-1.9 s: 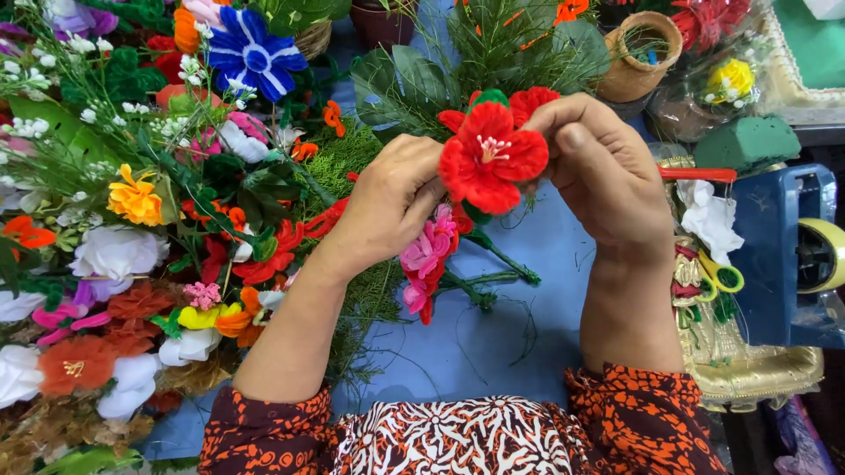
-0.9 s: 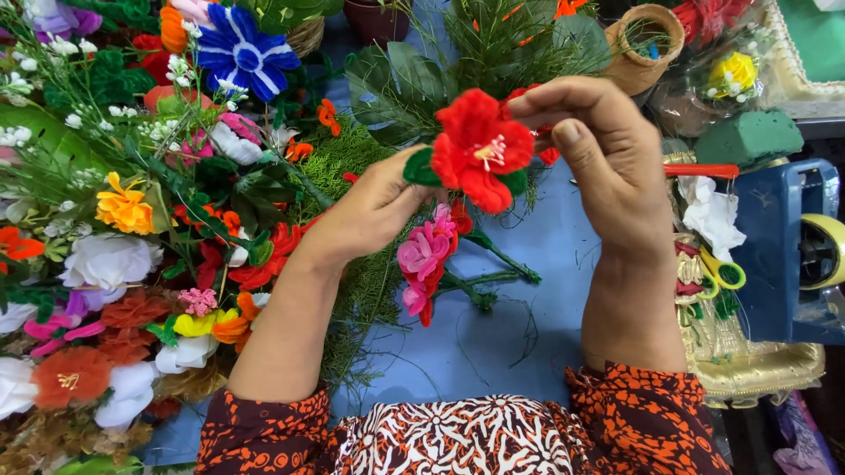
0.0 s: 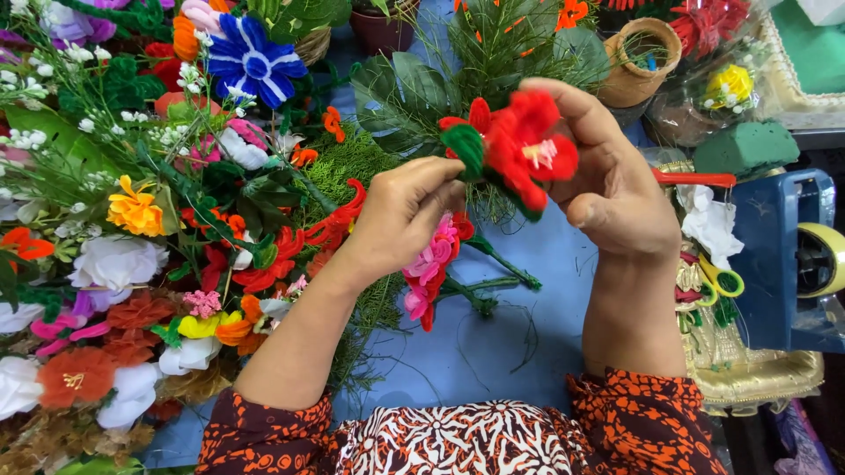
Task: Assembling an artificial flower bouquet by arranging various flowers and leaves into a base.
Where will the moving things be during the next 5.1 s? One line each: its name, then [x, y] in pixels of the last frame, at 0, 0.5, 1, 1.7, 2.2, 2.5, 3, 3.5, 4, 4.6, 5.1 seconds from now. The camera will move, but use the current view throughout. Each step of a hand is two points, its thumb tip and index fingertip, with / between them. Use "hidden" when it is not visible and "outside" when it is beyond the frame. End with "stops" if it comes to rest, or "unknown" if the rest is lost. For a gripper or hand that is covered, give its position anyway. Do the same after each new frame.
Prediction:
red pipe-cleaner flower with green leaves: [518, 150] [502, 133] [501, 150] [456, 193] [434, 172] [443, 173] [441, 167] [445, 169] [474, 203] [431, 145] [426, 161]
left hand: [460, 186]/[469, 179] [458, 182]/[472, 186] [465, 188]/[474, 189] [412, 179]/[452, 155] [427, 172]/[431, 162] [430, 170]/[438, 164] [423, 157]/[438, 161] [437, 178]/[442, 166] [458, 203]/[471, 185] [421, 157]/[421, 118] [418, 148]/[421, 159]
right hand: [569, 213]/[525, 93] [474, 198]/[480, 158] [472, 181]/[481, 168] [443, 200]/[454, 194] [488, 170]/[471, 153] [473, 180]/[470, 163] [474, 174]/[470, 154] [484, 173]/[469, 151] [478, 159]/[471, 162] [472, 182]/[496, 118] [422, 208]/[442, 133]

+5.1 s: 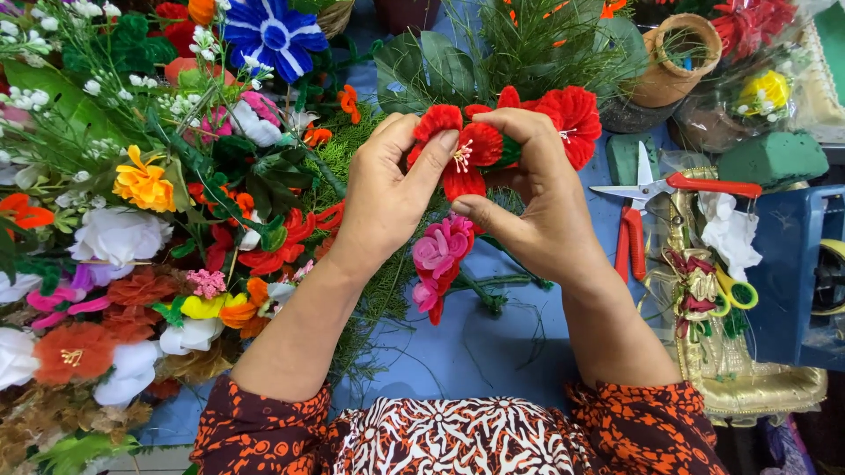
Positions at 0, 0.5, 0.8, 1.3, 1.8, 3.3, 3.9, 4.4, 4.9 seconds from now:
red pipe-cleaner flower with green leaves: [458, 150] [455, 136] [455, 129] [472, 151] [481, 168] [500, 155] [406, 105] [397, 103] [406, 111]
left hand: [450, 136]/[451, 148] [436, 130]/[430, 161] [440, 140]/[423, 168] [458, 156]/[447, 170] [468, 173]/[463, 191] [482, 169]/[492, 160] [392, 107]/[405, 72] [390, 100]/[400, 70] [399, 102]/[413, 80]
right hand: [452, 200]/[479, 121] [451, 188]/[477, 137] [460, 176]/[462, 127] [482, 160]/[478, 140] [475, 168]/[482, 166] [486, 159]/[489, 161] [666, 89]/[674, 54] [575, 100]/[564, 83] [596, 123]/[592, 106]

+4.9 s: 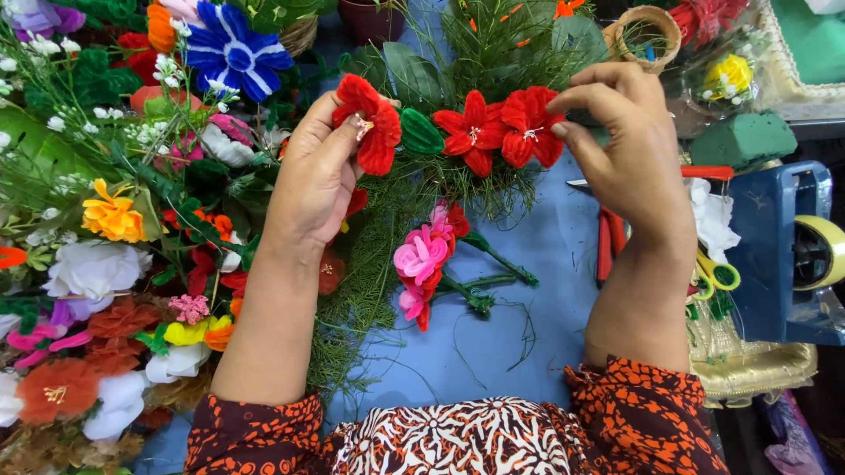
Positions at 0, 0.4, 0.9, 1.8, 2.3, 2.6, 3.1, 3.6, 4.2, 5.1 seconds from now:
red pipe-cleaner flower with green leaves: [371, 125] [373, 125] [375, 126] [373, 125] [377, 127] [376, 127] [370, 126] [372, 126] [386, 125] [424, 95]
left hand: [363, 117]/[375, 95] [365, 118]/[376, 95] [366, 118]/[378, 96] [365, 116]/[379, 97] [367, 117]/[380, 97] [368, 117]/[381, 100] [362, 114]/[375, 96] [363, 116]/[374, 97] [379, 124]/[389, 104] [412, 90]/[419, 92]
right hand: [558, 123]/[553, 107] [556, 130]/[529, 138] [538, 139]/[532, 136] [488, 150]/[475, 132] [570, 119]/[558, 118] [555, 133]/[545, 131] [532, 131]/[542, 128] [457, 130]/[454, 109] [481, 134]/[471, 133] [494, 138]/[491, 140]

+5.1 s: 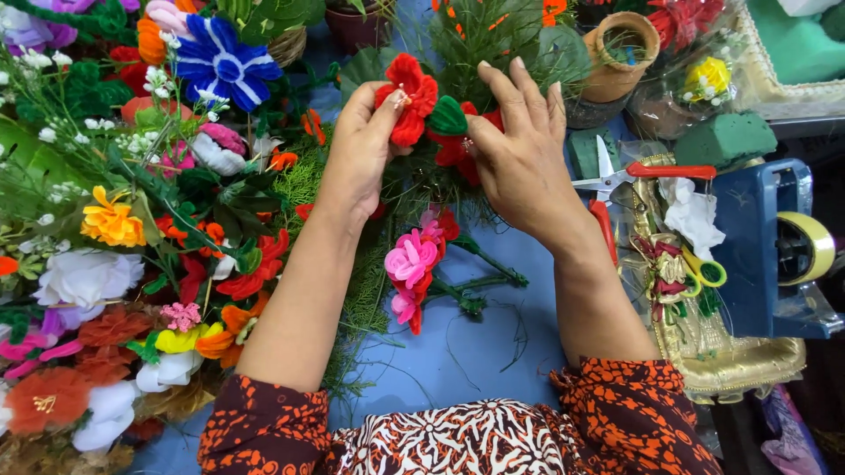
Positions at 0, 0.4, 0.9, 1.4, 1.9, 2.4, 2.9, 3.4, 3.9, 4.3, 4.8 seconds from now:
red pipe-cleaner flower with green leaves: [411, 100] [398, 108] [421, 84] [436, 81] [438, 92] [410, 95] [376, 104] [380, 73] [451, 83] [443, 86] [433, 79]
left hand: [398, 95]/[405, 97] [388, 103]/[391, 105] [404, 71]/[410, 84] [420, 66]/[422, 79] [422, 81]/[423, 94] [397, 81]/[403, 90] [368, 80]/[377, 87] [366, 55]/[376, 49] [432, 76]/[433, 68] [424, 79]/[430, 78] [416, 76]/[418, 79]
right hand: [479, 141]/[476, 143] [479, 139]/[462, 113] [550, 107]/[541, 88] [568, 128]/[560, 124] [577, 127]/[574, 119] [559, 146]/[554, 139] [557, 149]/[553, 139] [552, 151]/[550, 140] [591, 142]/[588, 126] [523, 85]/[513, 73] [541, 97]/[538, 82]

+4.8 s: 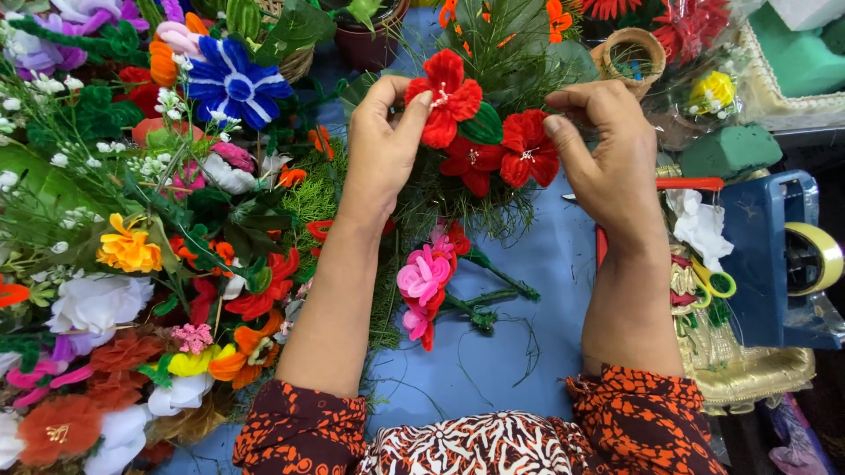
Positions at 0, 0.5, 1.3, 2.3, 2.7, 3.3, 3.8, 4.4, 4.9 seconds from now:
red pipe-cleaner flower with green leaves: [445, 99] [426, 107] [395, 117] [412, 147] [405, 144] [411, 153] [414, 159] [416, 164] [412, 145]
left hand: [429, 96]/[430, 99] [408, 96]/[414, 90] [381, 102]/[388, 104] [410, 130]/[412, 135] [396, 132]/[407, 123] [415, 144]/[411, 130] [410, 139]/[403, 132] [412, 149]/[413, 131] [400, 143]/[399, 136]
right hand: [555, 118]/[551, 102] [527, 144]/[539, 104] [468, 178]/[472, 114] [504, 162]/[510, 98] [536, 159]/[541, 123] [538, 188]/[542, 169] [561, 185]/[560, 177] [573, 185]/[577, 178] [535, 189]/[542, 171]

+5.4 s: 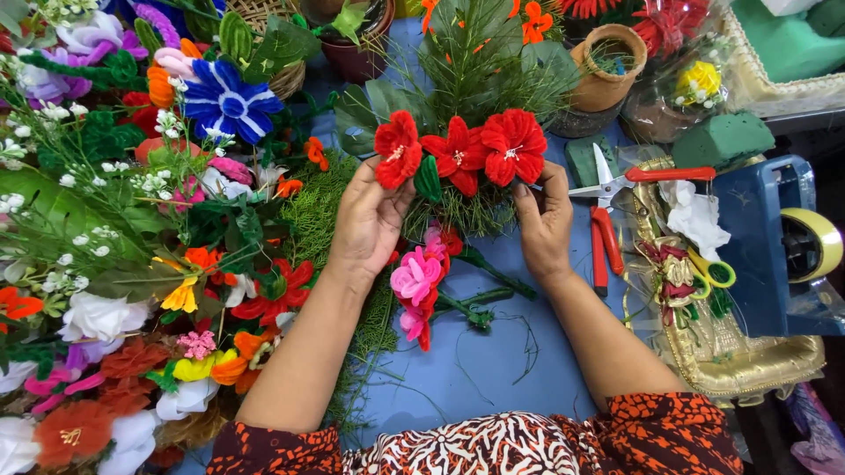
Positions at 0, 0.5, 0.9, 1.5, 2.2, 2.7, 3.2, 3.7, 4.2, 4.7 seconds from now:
red pipe-cleaner flower with green leaves: [399, 150] [397, 136] [403, 138] [395, 136] [392, 142] [397, 139] [402, 144] [404, 143] [411, 148] [416, 147]
left hand: [395, 179]/[393, 153] [404, 171]/[404, 161] [416, 156]/[407, 136] [428, 153]/[407, 138] [420, 156]/[402, 146] [427, 153]/[406, 142] [430, 153]/[409, 145] [430, 152]/[409, 146] [434, 158]/[417, 154] [437, 161]/[423, 158]
right hand: [519, 182]/[522, 169] [505, 182]/[517, 162] [505, 181]/[516, 161] [496, 182]/[510, 159] [497, 182]/[511, 159] [499, 181]/[510, 158] [497, 181]/[508, 159] [497, 183]/[504, 162] stops

